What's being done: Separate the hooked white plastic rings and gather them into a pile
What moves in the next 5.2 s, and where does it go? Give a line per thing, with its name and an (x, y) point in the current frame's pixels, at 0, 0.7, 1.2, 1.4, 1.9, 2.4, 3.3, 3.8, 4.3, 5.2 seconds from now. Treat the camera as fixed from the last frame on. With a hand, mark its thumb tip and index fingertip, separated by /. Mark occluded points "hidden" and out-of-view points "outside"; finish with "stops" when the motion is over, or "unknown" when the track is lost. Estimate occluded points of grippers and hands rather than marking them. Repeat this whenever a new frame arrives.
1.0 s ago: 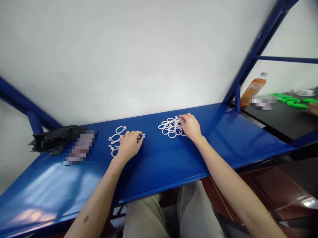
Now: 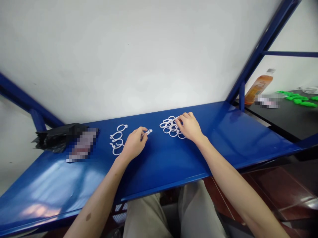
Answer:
white plastic ring: (146, 134) (158, 136) (158, 139) (158, 140) (181, 121) (187, 124) hidden hidden hidden hidden
white plastic ring: (132, 147) (132, 147) (132, 147) (132, 147) hidden hidden (152, 140) (156, 139) (156, 140) (182, 123)
left hand: (146, 134)/(147, 132) (154, 135)/(155, 133) (154, 137)/(156, 139) (154, 138)/(156, 141) (143, 135)/(144, 132) (149, 136)/(150, 135) (149, 137)/(147, 140) (156, 137)/(154, 136) (160, 144)/(159, 135) (135, 132)/(130, 125)
right hand: (177, 119)/(177, 123) (159, 134)/(159, 134) (159, 137)/(160, 140) (160, 138)/(159, 141) (180, 120)/(179, 121) (189, 125)/(187, 125) (176, 122)/(176, 123) (162, 137)/(161, 136) (160, 139)/(160, 137) (177, 121)/(178, 123)

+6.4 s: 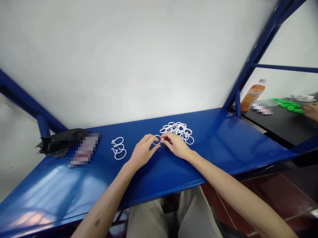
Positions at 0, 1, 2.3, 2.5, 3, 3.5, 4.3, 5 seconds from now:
white plastic ring: (157, 139) (159, 145) (177, 127) hidden hidden hidden hidden hidden
white plastic ring: (118, 141) (118, 141) hidden hidden (157, 137) (160, 139) (162, 141) (186, 130)
white plastic ring: (119, 147) (119, 147) (119, 147) (119, 147) (119, 147) (119, 147) (119, 147) (130, 146)
white plastic ring: (120, 154) (120, 154) (120, 154) (120, 154) (120, 154) (120, 154) (120, 154) (127, 154)
left hand: (159, 145)/(158, 142) (157, 143)/(156, 146) (126, 140)/(125, 138) (128, 140)/(130, 137) (156, 142)/(156, 141) (156, 139)/(155, 140) (156, 140)/(155, 141) (142, 139)/(140, 139)
right hand: (162, 141)/(160, 138) (162, 143)/(161, 146) (175, 125)/(174, 125) (177, 125)/(176, 125) (161, 140)/(161, 140) (163, 138)/(161, 135) (164, 139)/(159, 138) (187, 128)/(186, 128)

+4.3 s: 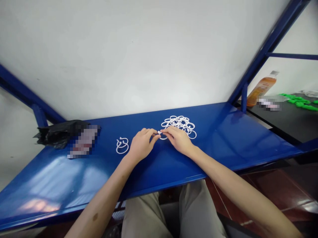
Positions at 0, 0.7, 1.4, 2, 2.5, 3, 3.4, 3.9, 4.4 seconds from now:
white plastic ring: (163, 136) (189, 124) hidden hidden hidden hidden hidden hidden hidden
white plastic ring: (123, 142) (131, 140) (137, 139) (159, 139) (162, 139) (164, 139) (193, 122) (193, 124) (192, 124)
white plastic ring: (122, 148) (128, 148) (132, 147) (149, 141) (149, 141) (149, 141) (149, 141) (148, 143) (153, 143)
left hand: (157, 134)/(156, 135) (143, 132)/(141, 132) (133, 135)/(135, 135) (157, 135)/(156, 135) (160, 137)/(159, 137) (159, 138)/(157, 136) (142, 139)/(147, 135) (149, 140)/(155, 139) (152, 138)/(151, 140)
right hand: (165, 133)/(160, 132) (189, 122)/(188, 123) (166, 134)/(165, 134) (162, 136)/(160, 134) (163, 136)/(161, 137) (162, 139)/(159, 139) (191, 119)/(191, 119) (192, 121)/(191, 123) (193, 121)/(192, 123)

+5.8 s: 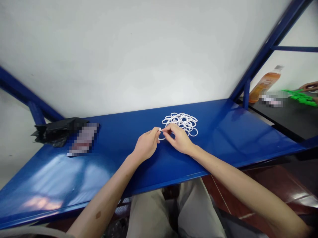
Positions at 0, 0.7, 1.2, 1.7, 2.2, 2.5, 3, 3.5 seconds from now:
white plastic ring: (161, 134) (184, 121) (193, 128) (194, 122) hidden hidden hidden hidden
left hand: (159, 132)/(160, 135) (156, 132)/(154, 126) (154, 134)/(152, 129) stops
right hand: (165, 132)/(163, 132) (182, 118)/(181, 118) (196, 125)/(198, 126) (195, 120)/(197, 122) (171, 121)/(173, 114) stops

